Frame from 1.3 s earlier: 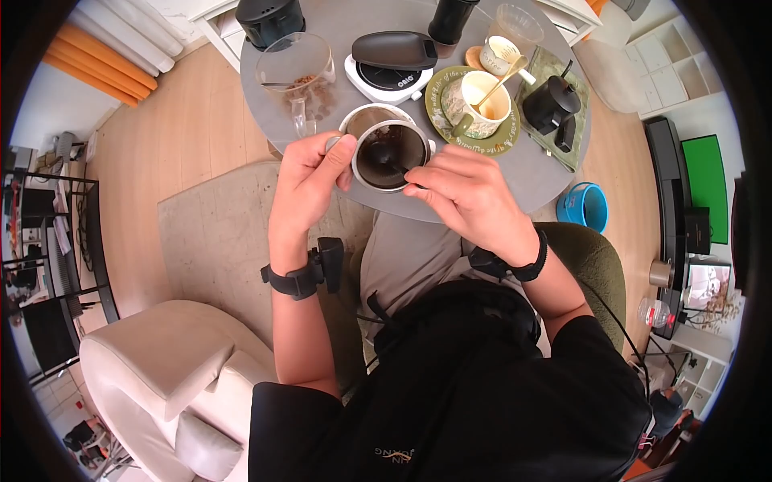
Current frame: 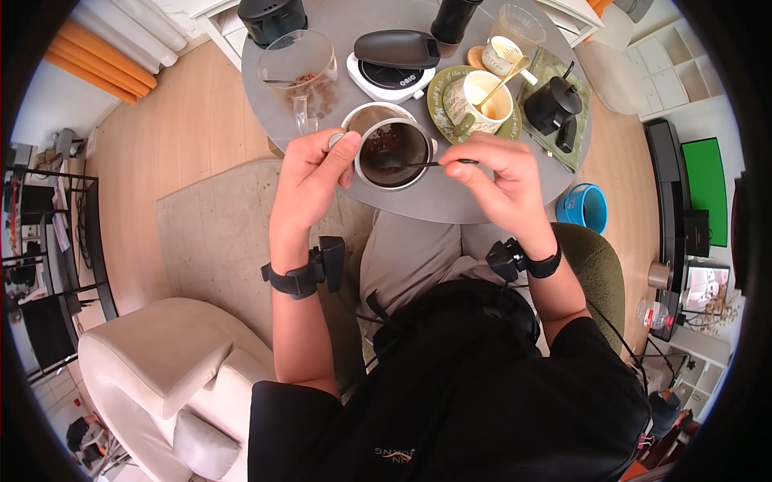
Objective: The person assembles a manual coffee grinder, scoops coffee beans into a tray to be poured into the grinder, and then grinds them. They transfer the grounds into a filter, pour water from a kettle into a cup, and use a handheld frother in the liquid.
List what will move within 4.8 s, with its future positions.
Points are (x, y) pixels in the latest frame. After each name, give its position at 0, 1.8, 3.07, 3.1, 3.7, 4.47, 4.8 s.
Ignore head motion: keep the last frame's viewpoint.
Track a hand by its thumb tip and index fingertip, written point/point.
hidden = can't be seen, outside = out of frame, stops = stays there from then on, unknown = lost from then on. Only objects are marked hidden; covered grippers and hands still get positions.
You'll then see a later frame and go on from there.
black spoon: (420, 164) (417, 150) (402, 167) (399, 165) (400, 161) (402, 161) (411, 158)
right hand: (445, 169)/(445, 160) (424, 167)/(428, 156) (407, 178)/(411, 167) (406, 180)/(411, 168) (409, 195)/(412, 179) (410, 177)/(414, 164) (419, 179)/(427, 166)

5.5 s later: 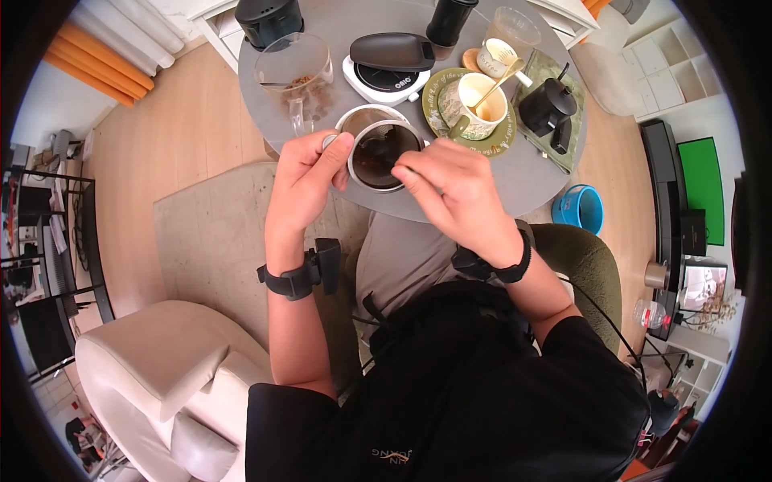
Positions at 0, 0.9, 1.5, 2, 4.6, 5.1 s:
black spoon: (394, 161) (403, 160) (394, 170) (400, 165) (408, 159) (409, 152)
right hand: (399, 174)/(404, 165) (407, 169)/(410, 162) (410, 180)/(412, 169) (416, 183)/(418, 170) (423, 169)/(424, 160) (422, 164)/(424, 155)

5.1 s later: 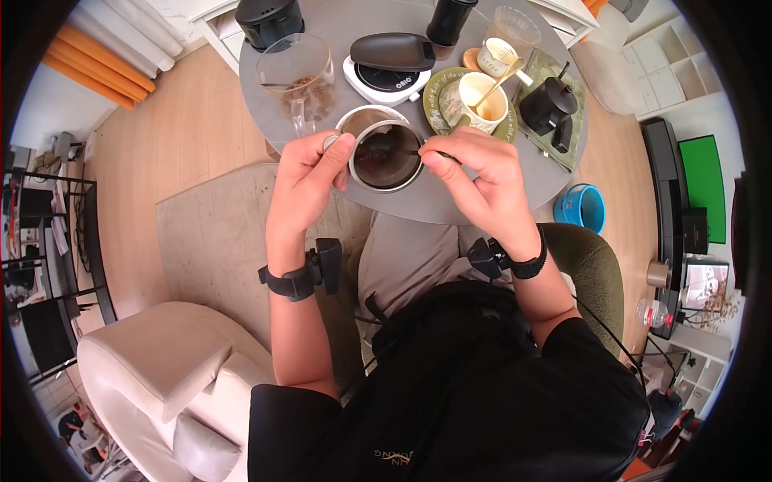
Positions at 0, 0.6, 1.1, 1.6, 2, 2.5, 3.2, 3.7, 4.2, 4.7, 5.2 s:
black spoon: (410, 152) (396, 149) (391, 155) (397, 162) (398, 162) (396, 162) (406, 152) (391, 160) (401, 157) (385, 168) (379, 174)
right hand: (423, 163)/(425, 154) (405, 163)/(407, 154) (399, 170)/(400, 159) (407, 171)/(410, 161) (416, 170)/(415, 162) (410, 173)/(412, 165) (410, 171)/(414, 158) (390, 175)/(402, 159) (401, 169)/(414, 155) (392, 183)/(397, 172) (382, 186)/(386, 180)

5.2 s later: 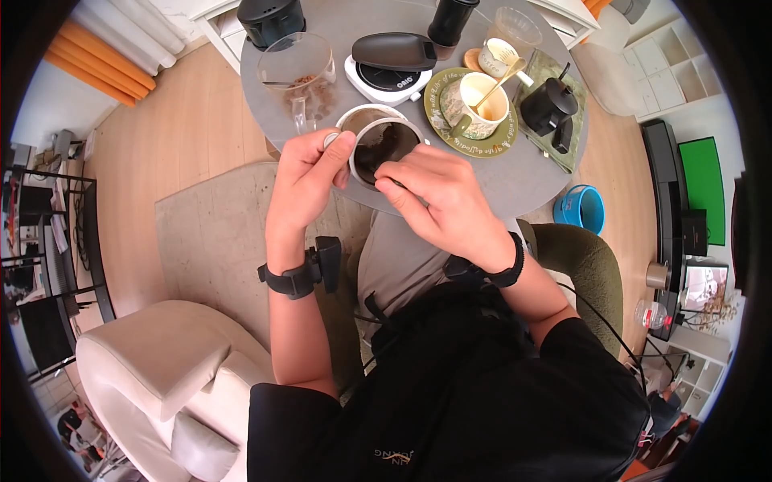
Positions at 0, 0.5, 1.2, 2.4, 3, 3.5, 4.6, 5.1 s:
black spoon: (380, 172) (385, 166) (403, 151) (396, 166) (401, 152) stops
right hand: (383, 185)/(387, 178) (391, 180)/(392, 173) (411, 166)/(414, 156) (408, 179)/(410, 168) (410, 163)/(412, 157) (408, 159)/(409, 154) (416, 158)/(416, 150) (408, 159)/(423, 149)

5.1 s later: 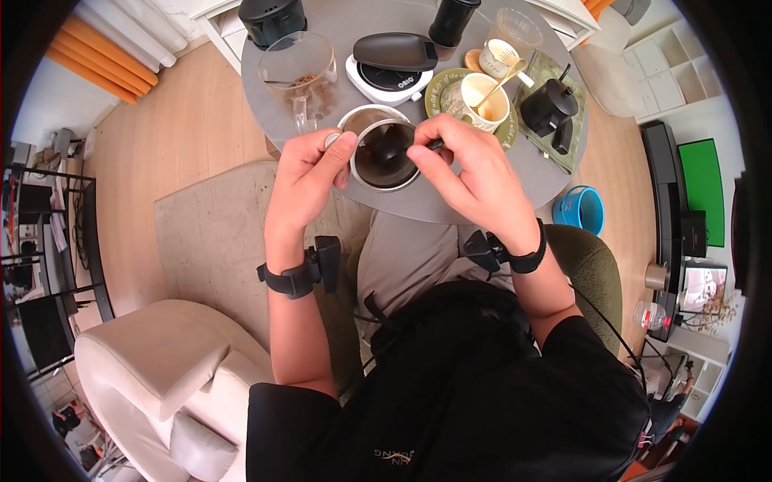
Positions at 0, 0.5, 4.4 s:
black spoon: (408, 148) (395, 154) (389, 161)
right hand: (410, 158)/(425, 149) (399, 163)/(406, 156) (396, 170)/(398, 162)

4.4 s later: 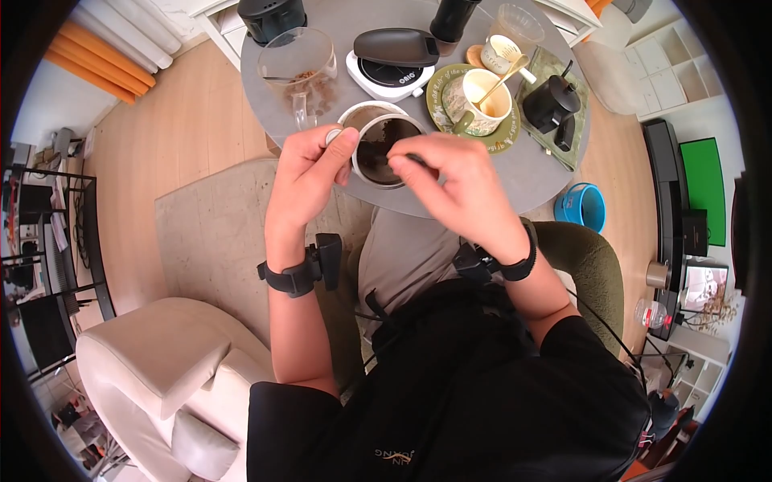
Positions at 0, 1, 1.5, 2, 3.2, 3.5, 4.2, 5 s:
black spoon: (390, 158) (407, 157) (391, 156) (403, 139) (397, 147) (394, 154) (382, 167) (382, 163)
right hand: (398, 167)/(399, 159) (415, 164)/(419, 156) (397, 166)/(395, 156) (410, 147)/(410, 140) (404, 156)/(405, 148) (401, 164)/(401, 158) (390, 174)/(388, 165) (388, 170)/(390, 162)

